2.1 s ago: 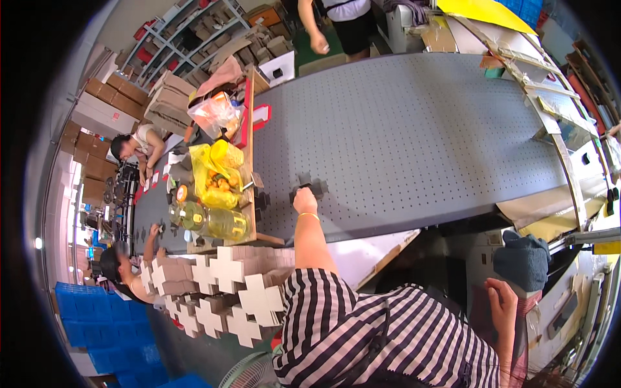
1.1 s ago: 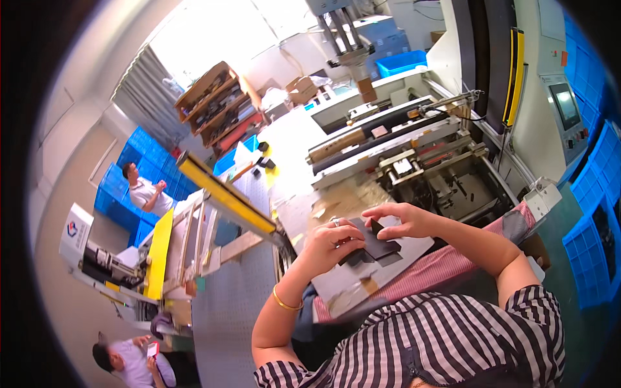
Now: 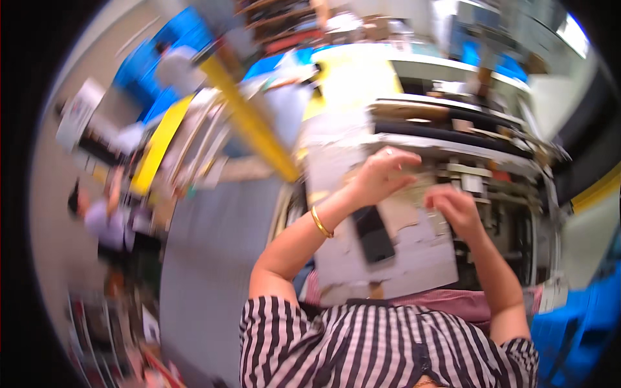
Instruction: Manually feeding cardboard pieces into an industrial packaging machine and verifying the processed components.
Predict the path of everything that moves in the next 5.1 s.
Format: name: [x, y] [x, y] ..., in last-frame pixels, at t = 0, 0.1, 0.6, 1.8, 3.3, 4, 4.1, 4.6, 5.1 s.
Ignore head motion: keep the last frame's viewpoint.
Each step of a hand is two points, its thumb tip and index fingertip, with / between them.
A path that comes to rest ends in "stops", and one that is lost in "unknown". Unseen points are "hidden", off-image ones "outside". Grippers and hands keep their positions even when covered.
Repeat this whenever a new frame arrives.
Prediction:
black cross-shaped cardboard blank: outside outside [230, 380] [410, 295] hidden hidden hidden hidden hidden
black cross-shaped cardboard blank: hidden hidden hidden hidden [207, 384] [231, 379] [231, 375] [218, 343] [463, 316]
left hand: [411, 177]/[413, 156] [334, 204]/[335, 199] [230, 369]/[225, 370] [397, 282]/[402, 274] [307, 212]/[310, 211] [237, 384]/[230, 384] [235, 382]/[232, 381] [262, 289]/[259, 285] [415, 275]/[418, 265]
right hand: [440, 199]/[433, 197] [399, 258]/[392, 257] [252, 314]/[251, 310] [420, 277]/[415, 258] [377, 288]/[369, 283] [245, 330]/[239, 325] [247, 332]/[244, 325] [298, 294]/[287, 279] [441, 274]/[438, 249]

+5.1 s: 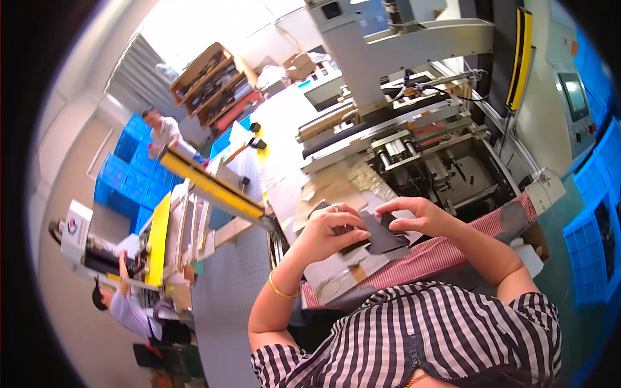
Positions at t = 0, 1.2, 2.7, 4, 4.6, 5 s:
black cross-shaped cardboard blank: hidden outside [279, 296] [365, 82] hidden hidden
left hand: [363, 238]/[362, 229] [306, 195]/[303, 189] [293, 288]/[289, 282] [356, 79]/[339, 57] [253, 315]/[254, 313] outside
right hand: [390, 228]/[378, 211] [362, 228]/[354, 224] [311, 275]/[296, 263] [367, 63]/[363, 50] [321, 315]/[315, 314] [272, 356]/[269, 354]

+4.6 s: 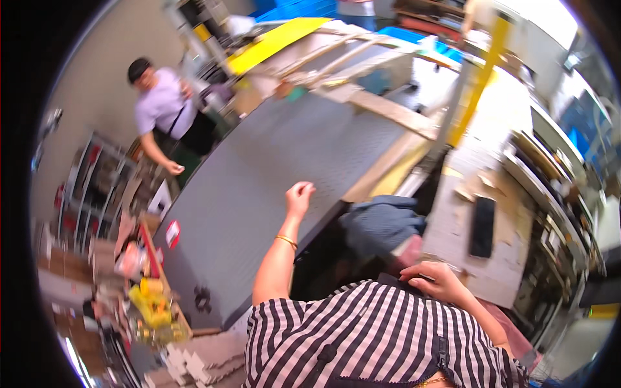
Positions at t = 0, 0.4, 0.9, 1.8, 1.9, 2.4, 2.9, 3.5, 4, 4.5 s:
black cross-shaped cardboard blank: [203, 299] [208, 300] [233, 245] [583, 279] [587, 262] [617, 204] hidden hidden hidden hidden
black cross-shaped cardboard blank: hidden hidden hidden hidden hidden hidden [254, 326] [207, 302] [230, 247] [529, 286]
left hand: [306, 190]/[308, 190] [213, 305]/[206, 303] [228, 252]/[231, 254] [522, 255]/[536, 244] [531, 245]/[546, 233] [580, 171]/[586, 148] [448, 165]/[437, 168] [212, 310]/[204, 308] [228, 252]/[232, 253] [484, 268]/[488, 257]
right hand: [410, 282]/[402, 274] [306, 261]/[301, 253] [312, 261]/[307, 251] [535, 263]/[547, 246] [544, 254]/[557, 236] [586, 180]/[591, 166] [475, 273]/[472, 264] [303, 260]/[300, 254] [314, 263]/[310, 254] [486, 277]/[491, 259]

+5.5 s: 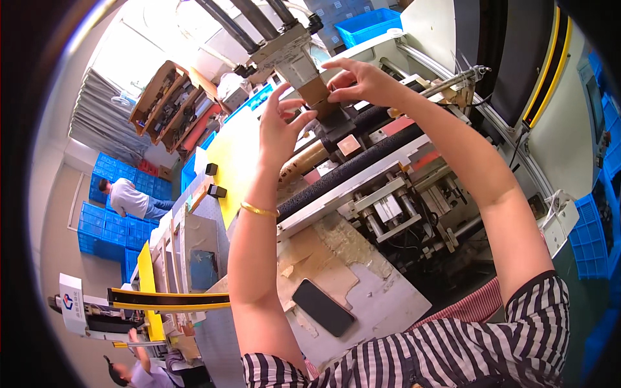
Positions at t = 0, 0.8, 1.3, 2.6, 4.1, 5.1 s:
black cross-shaped cardboard blank: hidden outside outside [377, 292] hidden hidden
black cross-shaped cardboard blank: hidden hidden hidden hidden outside [283, 378]
left hand: [317, 114]/[293, 86] outside outside [364, 281]/[359, 262] outside outside
right hand: [334, 100]/[323, 74] outside outside [384, 271]/[372, 239] outside [284, 387]/[268, 382]

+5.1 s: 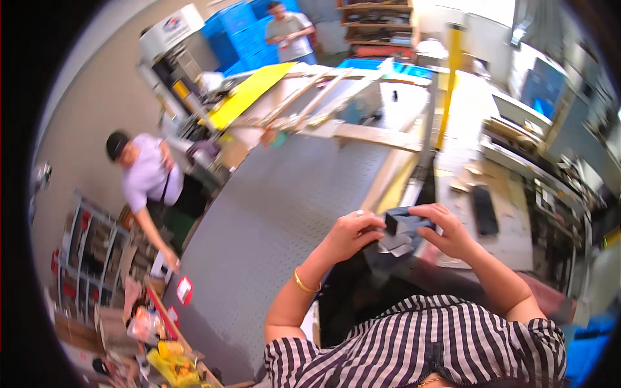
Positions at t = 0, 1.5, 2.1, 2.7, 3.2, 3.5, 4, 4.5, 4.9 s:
black cross-shaped cardboard blank: [400, 233] [567, 135] hidden hidden hidden hidden hidden hidden hidden
black cross-shaped cardboard blank: hidden hidden [226, 360] [232, 354] [426, 234] [529, 226] [556, 182] [560, 139] hidden
left hand: [379, 235]/[378, 228] [535, 157]/[538, 131] [250, 321]/[250, 324] [238, 356]/[237, 354] [417, 236]/[417, 229] [520, 234]/[523, 229] [540, 181]/[546, 166] [555, 136]/[556, 110] [420, 178]/[420, 175]
right hand: [420, 234]/[413, 216] [560, 174]/[558, 168] [390, 278]/[381, 273] [342, 295]/[334, 289] [445, 234]/[440, 215] [526, 247]/[523, 229] [556, 185]/[563, 164] [581, 135]/[581, 125] [483, 260]/[476, 256]

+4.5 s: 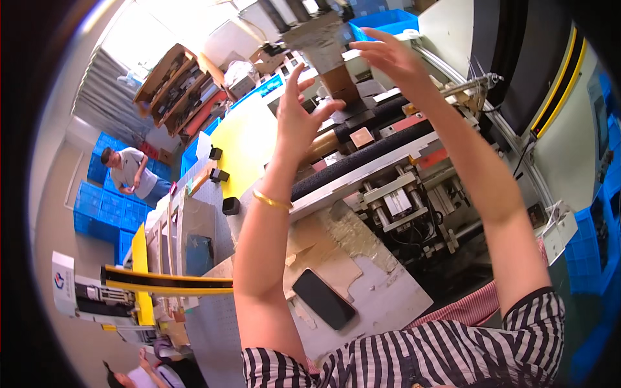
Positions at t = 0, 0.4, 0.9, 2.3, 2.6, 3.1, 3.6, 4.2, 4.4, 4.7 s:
black cross-shaped cardboard blank: hidden outside outside [370, 344] [385, 224] [349, 100] hidden hidden hidden hidden
left hand: [337, 107]/[307, 73] [256, 309]/[255, 302] outside [359, 338]/[358, 330] [365, 231]/[360, 207] [337, 103]/[304, 67] [247, 326]/[247, 322] outside outside outside
right hand: [369, 66]/[362, 42] [350, 354]/[343, 351] outside [385, 325]/[372, 303] [392, 220]/[384, 178] [355, 70]/[350, 45] [343, 347]/[330, 341] outside outside outside

